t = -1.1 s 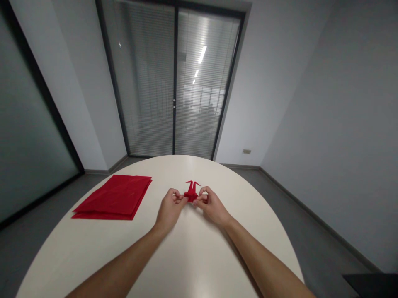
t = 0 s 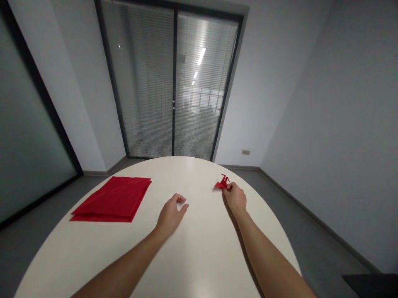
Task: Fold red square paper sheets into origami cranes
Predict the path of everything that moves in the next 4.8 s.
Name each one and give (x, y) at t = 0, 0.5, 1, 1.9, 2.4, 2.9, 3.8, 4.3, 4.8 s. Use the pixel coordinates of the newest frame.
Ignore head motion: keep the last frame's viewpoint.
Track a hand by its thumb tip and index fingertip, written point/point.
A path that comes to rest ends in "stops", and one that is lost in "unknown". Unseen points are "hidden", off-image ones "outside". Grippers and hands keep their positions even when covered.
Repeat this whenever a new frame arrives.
red square paper sheet: (114, 199) (114, 199) (114, 199) (114, 199) (115, 200) (116, 194) (189, 214) (192, 220) (190, 218)
left hand: (186, 204)/(185, 201) (185, 204)/(184, 202) (186, 205)/(185, 202) (173, 201)/(175, 193) (147, 198)/(143, 198) (145, 184)/(146, 183) (190, 211)/(188, 196) (196, 222)/(194, 201) (185, 208)/(184, 195)
right hand: (226, 189)/(227, 190) (227, 184)/(232, 184) (225, 184)/(231, 183) (223, 196)/(226, 195) (220, 198)/(219, 196) (219, 198)/(218, 196) (204, 198)/(202, 192) (196, 202)/(201, 190) (192, 211)/(194, 195)

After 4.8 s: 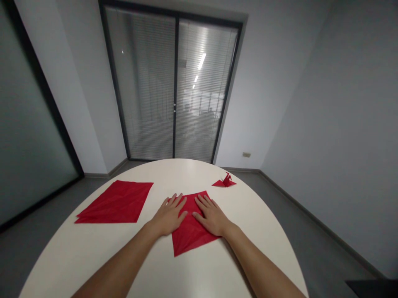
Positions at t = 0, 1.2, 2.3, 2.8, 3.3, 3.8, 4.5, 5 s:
red square paper sheet: (192, 220) (191, 209) (190, 203) (190, 200) (191, 198) (190, 199) (190, 205) (190, 206)
left hand: (187, 211)/(185, 198) (191, 230)/(194, 206) (182, 220)/(186, 212) (177, 202)/(176, 209) (175, 202)/(176, 197) (172, 199)/(168, 184) (186, 216)/(188, 201) (186, 217)/(189, 203)
right hand: (193, 213)/(195, 199) (193, 235)/(192, 201) (202, 218)/(198, 207) (207, 211)/(203, 208) (207, 204)/(208, 190) (207, 200)/(210, 185) (199, 202)/(201, 183) (187, 213)/(188, 200)

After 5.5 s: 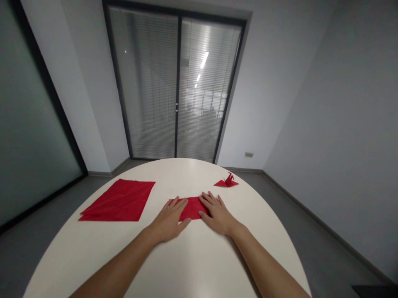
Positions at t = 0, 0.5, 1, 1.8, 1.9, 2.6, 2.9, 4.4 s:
left hand: (190, 219)/(189, 201) (185, 212)/(188, 201) (190, 219)/(191, 207) (188, 213)/(191, 212) (188, 212)/(191, 213) (186, 213)/(190, 212) (186, 214)/(194, 209) (192, 225)/(198, 211)
right hand: (200, 213)/(200, 197) (197, 225)/(195, 205) (199, 230)/(196, 206) (202, 222)/(198, 212) (202, 221)/(198, 212) (204, 205)/(201, 197) (204, 205)/(199, 197) (199, 212)/(194, 201)

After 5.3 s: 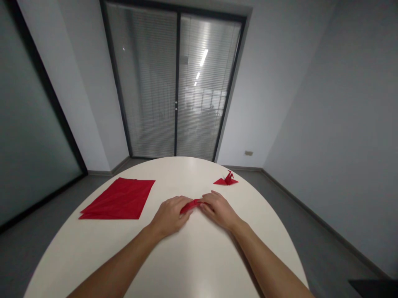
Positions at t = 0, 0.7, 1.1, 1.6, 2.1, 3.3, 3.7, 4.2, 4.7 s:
red square paper sheet: (191, 205) (193, 204) (192, 215) (194, 230) (197, 219) (192, 207) stops
left hand: (191, 211)/(194, 204) (184, 198)/(187, 198) (188, 195)/(189, 199) (189, 210)/(197, 210) (185, 215)/(196, 211) (184, 211)/(187, 202) (188, 216)/(187, 203) (188, 215)/(190, 210) (185, 214)/(193, 201)
right hand: (202, 205)/(197, 205) (205, 198)/(203, 197) (212, 189)/(210, 187) (204, 197)/(206, 194) (202, 203)/(198, 200) (198, 227)/(193, 208) (202, 218)/(197, 215) (203, 208)/(198, 199) (205, 205)/(198, 194)

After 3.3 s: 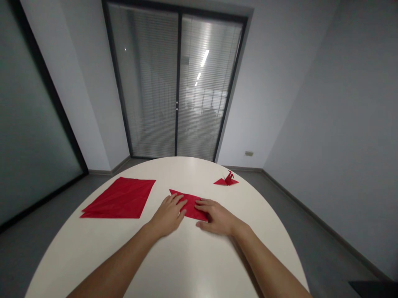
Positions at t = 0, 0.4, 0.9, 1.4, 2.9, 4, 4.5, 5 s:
left hand: (185, 210)/(188, 201) (188, 216)/(188, 202) (189, 214)/(191, 209) (186, 213)/(193, 201) (191, 215)/(191, 200) (194, 211)/(194, 204) (187, 213)/(192, 206) (184, 215)/(196, 212)
right hand: (198, 226)/(194, 207) (202, 217)/(197, 215) (203, 208)/(198, 199) (205, 204)/(198, 194) (195, 210)/(196, 194) (200, 208)/(204, 195) (201, 208)/(203, 201) (201, 208)/(201, 201)

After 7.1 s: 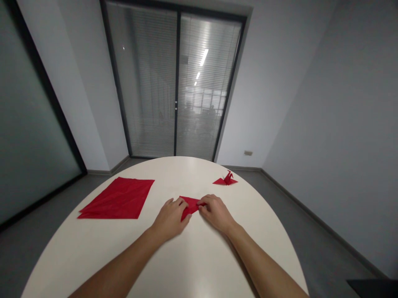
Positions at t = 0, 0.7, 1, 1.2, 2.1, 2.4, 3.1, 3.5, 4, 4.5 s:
red square paper sheet: (190, 205) (191, 204) (193, 202) (194, 202) (189, 207) (188, 208) (185, 209) (188, 213) (193, 214) (193, 214)
left hand: (189, 213)/(190, 210) (188, 210)/(189, 208) (184, 205)/(186, 206) (183, 204)/(187, 203) (178, 199)/(182, 197) (180, 199)/(185, 195) (181, 199)/(180, 195) (184, 201)/(185, 194) (188, 199)/(186, 193) (187, 197)/(182, 193)
right hand: (202, 206)/(197, 206) (200, 202)/(198, 205) (198, 204)/(197, 196) (197, 205)/(201, 188) (200, 203)/(197, 195) (202, 204)/(193, 196) (191, 221)/(182, 211) (196, 207)/(190, 203) (200, 195)/(199, 196) (201, 195)/(202, 194)

